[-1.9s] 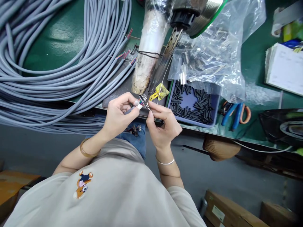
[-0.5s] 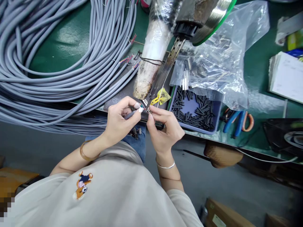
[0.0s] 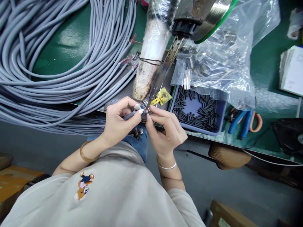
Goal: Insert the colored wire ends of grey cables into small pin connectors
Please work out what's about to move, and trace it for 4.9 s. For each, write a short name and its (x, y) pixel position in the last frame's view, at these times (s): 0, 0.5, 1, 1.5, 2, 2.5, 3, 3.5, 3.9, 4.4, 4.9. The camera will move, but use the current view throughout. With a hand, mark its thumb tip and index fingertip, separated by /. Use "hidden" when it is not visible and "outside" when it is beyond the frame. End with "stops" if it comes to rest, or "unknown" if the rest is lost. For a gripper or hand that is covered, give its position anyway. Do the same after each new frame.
grey cable with metal pin connector: (138, 110) (138, 120) (131, 126) (136, 139) (136, 136) (137, 123) (139, 125) (137, 127) (137, 128) (142, 129) (136, 121)
short black heat-shrink sleeve: hidden hidden hidden hidden (201, 111) (150, 129) (146, 130) (143, 131) (143, 135) hidden hidden
thin silver solder wire: (160, 92) (163, 99) (168, 125) (185, 124) (193, 100) (167, 112) (163, 110) (160, 108) (159, 98) (159, 106) (159, 109)
left hand: (141, 112)/(138, 113) (140, 126)/(140, 118) (133, 133)/(131, 130) (135, 146)/(139, 145) (139, 143)/(134, 141) (144, 128)/(134, 127) (146, 135)/(136, 131) (138, 134)/(139, 127) (135, 136)/(140, 138) (137, 136)/(142, 139) (139, 122)/(136, 126)
right hand: (148, 116)/(148, 120) (151, 122)/(150, 128) (144, 148)/(145, 146) (193, 141)/(180, 140) (193, 106)/(196, 112) (155, 133)/(154, 133) (149, 130)/(147, 132) (148, 131)/(146, 134) (144, 133)/(143, 137) (149, 128)/(146, 120) (161, 128)/(163, 126)

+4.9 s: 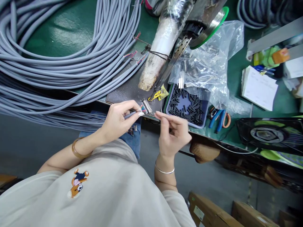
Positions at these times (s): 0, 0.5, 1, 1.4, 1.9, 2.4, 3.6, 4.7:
grey cable with metal pin connector: (139, 112) (143, 101) (144, 99) (143, 98) (143, 99) (143, 100) (146, 110) (142, 112)
thin silver solder wire: (161, 101) (161, 91) (160, 92) (159, 92) (161, 92) (161, 91) (161, 99) (161, 98)
left hand: (142, 113)/(139, 116) (143, 104)/(142, 108) (144, 103)/(142, 107) (144, 101)/(143, 105) (143, 103)/(143, 106) (144, 103)/(143, 107) (143, 114)/(147, 112) (141, 113)/(144, 115)
right hand: (162, 118)/(164, 116) (154, 110)/(156, 113) (153, 107)/(155, 111) (152, 105)/(153, 107) (150, 106)/(153, 109) (151, 106)/(153, 112) (152, 114)/(153, 119) (149, 116)/(148, 118)

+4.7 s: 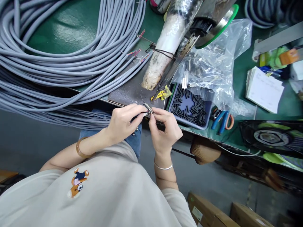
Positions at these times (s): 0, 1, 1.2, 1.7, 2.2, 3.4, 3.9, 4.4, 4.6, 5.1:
grey cable with metal pin connector: (145, 112) (147, 99) (147, 99) (146, 99) (144, 103) (146, 99) (145, 102) (143, 109) (142, 111) (145, 116)
thin silver solder wire: (165, 98) (165, 91) (165, 91) (165, 90) (165, 95) (166, 92) (166, 93) (166, 96) (165, 98) (166, 104)
left hand: (143, 113)/(147, 115) (149, 100)/(146, 102) (149, 101)/(146, 103) (148, 101)/(147, 103) (147, 104)/(145, 106) (147, 101)/(148, 102) (147, 104)/(148, 105) (145, 111)/(145, 107) (144, 112)/(144, 112) (143, 118)/(144, 119)
right hand: (152, 116)/(151, 118) (154, 106)/(156, 109) (154, 107)/(156, 111) (153, 106)/(154, 109) (152, 109)/(153, 115) (152, 106)/(154, 107) (152, 110)/(153, 114) (154, 112)/(154, 117) (152, 116)/(154, 120) (150, 124)/(151, 126)

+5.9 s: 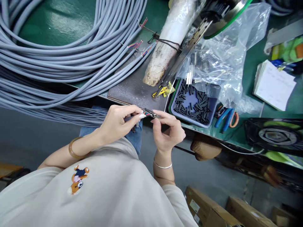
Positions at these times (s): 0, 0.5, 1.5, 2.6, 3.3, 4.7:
grey cable with metal pin connector: (143, 114) (144, 122) hidden hidden hidden hidden
grey cable with loose colored wires: hidden hidden hidden (158, 132) (141, 114) (143, 119)
thin silver solder wire: (168, 98) (168, 98) (191, 122) (216, 121) (177, 103) (169, 97)
left hand: (145, 115)/(142, 119) (145, 118)/(139, 124) (137, 138)/(136, 140) (140, 147)/(148, 133) (144, 118)/(143, 115) (149, 121)/(142, 125)
right hand: (154, 119)/(156, 123) (156, 117)/(158, 122) (213, 158)/(253, 173) outside/(280, 169) (163, 117)/(160, 117) (148, 116)/(146, 117)

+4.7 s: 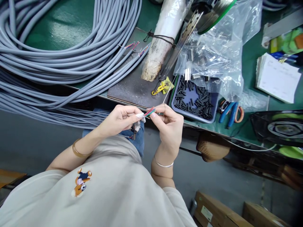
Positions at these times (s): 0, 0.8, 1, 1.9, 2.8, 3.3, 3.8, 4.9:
grey cable with loose colored wires: (143, 116) (141, 109) (141, 109) (144, 117) (143, 116) (143, 118) stops
thin silver solder wire: (168, 92) (167, 94) (167, 94) (162, 95) (165, 96) (165, 96) (166, 98) (163, 97)
left hand: (149, 116)/(142, 122) (148, 111)/(139, 115) (149, 109)/(138, 117) (154, 116)/(143, 121) (148, 119)/(145, 119) (148, 120)/(146, 121) (147, 122)/(146, 123) (150, 122)/(146, 123)
right hand: (149, 112)/(147, 113) (152, 112)/(150, 116) (152, 111)/(152, 110) (150, 113)/(152, 115) (151, 114)/(151, 116) (151, 115)/(151, 117) (151, 117)/(150, 117) (150, 116)/(150, 120)

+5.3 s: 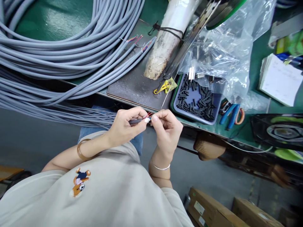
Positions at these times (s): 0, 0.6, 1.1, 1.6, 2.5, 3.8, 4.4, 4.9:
grey cable with loose colored wires: (142, 120) (143, 116) (142, 114) (107, 127) (136, 118) (138, 116) (140, 119) (140, 120)
left hand: (150, 120)/(145, 124) (152, 117)/(142, 120) (147, 114)/(139, 116) (107, 127)/(106, 130) (142, 121)/(134, 120) (148, 121)/(138, 117) (149, 125)/(140, 120) (151, 129)/(141, 121)
right hand: (151, 115)/(150, 122) (151, 114)/(149, 117) (161, 117)/(155, 114) (167, 125)/(160, 117) (143, 117)/(141, 120) (145, 116)/(145, 119) stops

